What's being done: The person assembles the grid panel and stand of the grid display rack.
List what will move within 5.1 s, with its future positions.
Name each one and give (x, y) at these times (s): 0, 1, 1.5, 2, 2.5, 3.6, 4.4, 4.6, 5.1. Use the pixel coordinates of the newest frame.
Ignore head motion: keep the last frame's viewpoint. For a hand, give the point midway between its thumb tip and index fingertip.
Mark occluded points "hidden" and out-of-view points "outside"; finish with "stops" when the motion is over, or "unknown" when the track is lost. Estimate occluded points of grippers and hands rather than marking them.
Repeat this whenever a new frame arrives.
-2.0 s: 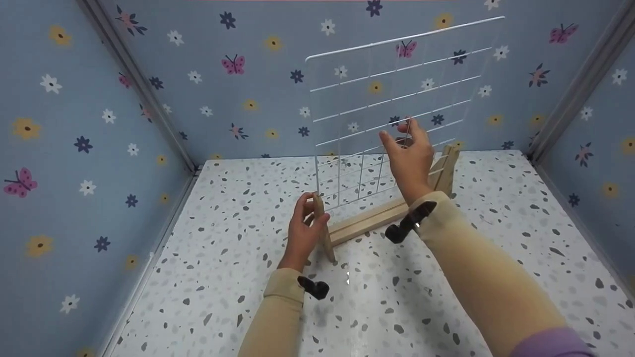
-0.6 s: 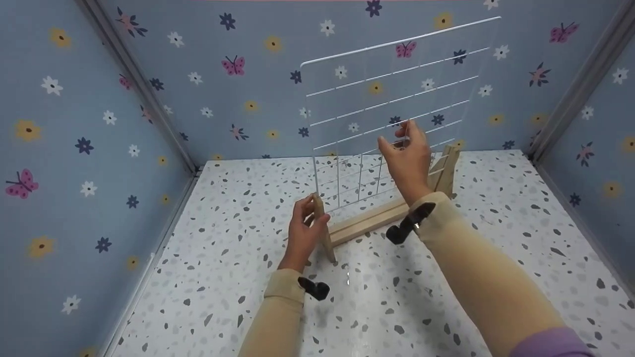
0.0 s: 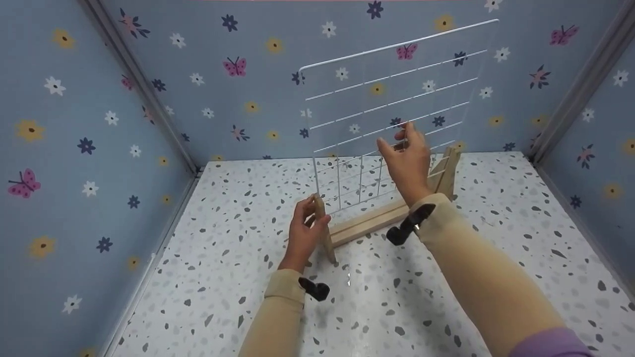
right hand: (379, 130) (379, 134) (379, 134) (380, 138) (379, 141) stops

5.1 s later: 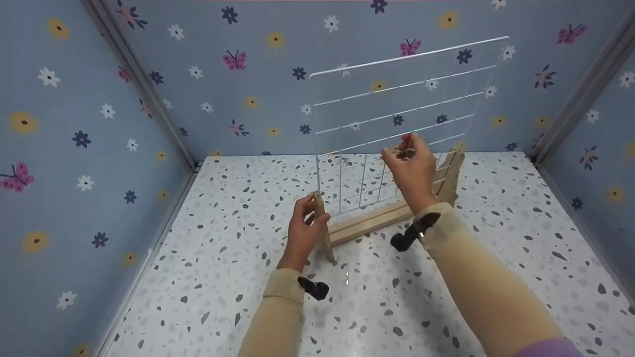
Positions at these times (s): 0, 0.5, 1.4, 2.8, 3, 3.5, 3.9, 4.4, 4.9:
white wire grid panel: (391, 134) (391, 134) (386, 143) (386, 148) (386, 148) (385, 154) (385, 159) stops
right hand: (382, 142) (381, 144) (380, 151) (379, 156) (380, 156) (378, 162) stops

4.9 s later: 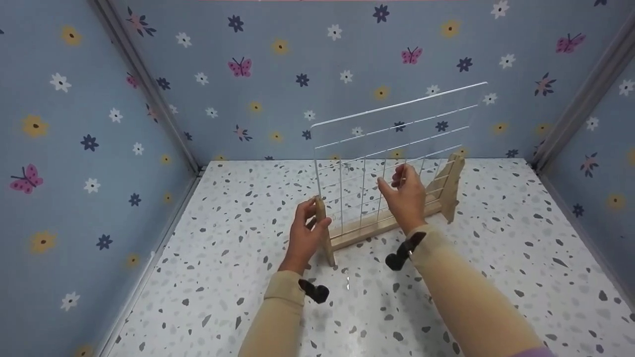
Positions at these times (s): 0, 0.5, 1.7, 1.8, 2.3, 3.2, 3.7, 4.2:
left hand: (316, 203) (313, 196) (306, 183) (306, 182) (297, 176) (304, 173) (304, 170) unknown
right hand: (379, 172) (378, 169) (380, 170) (381, 170) (437, 163) (458, 169) (455, 168) unknown

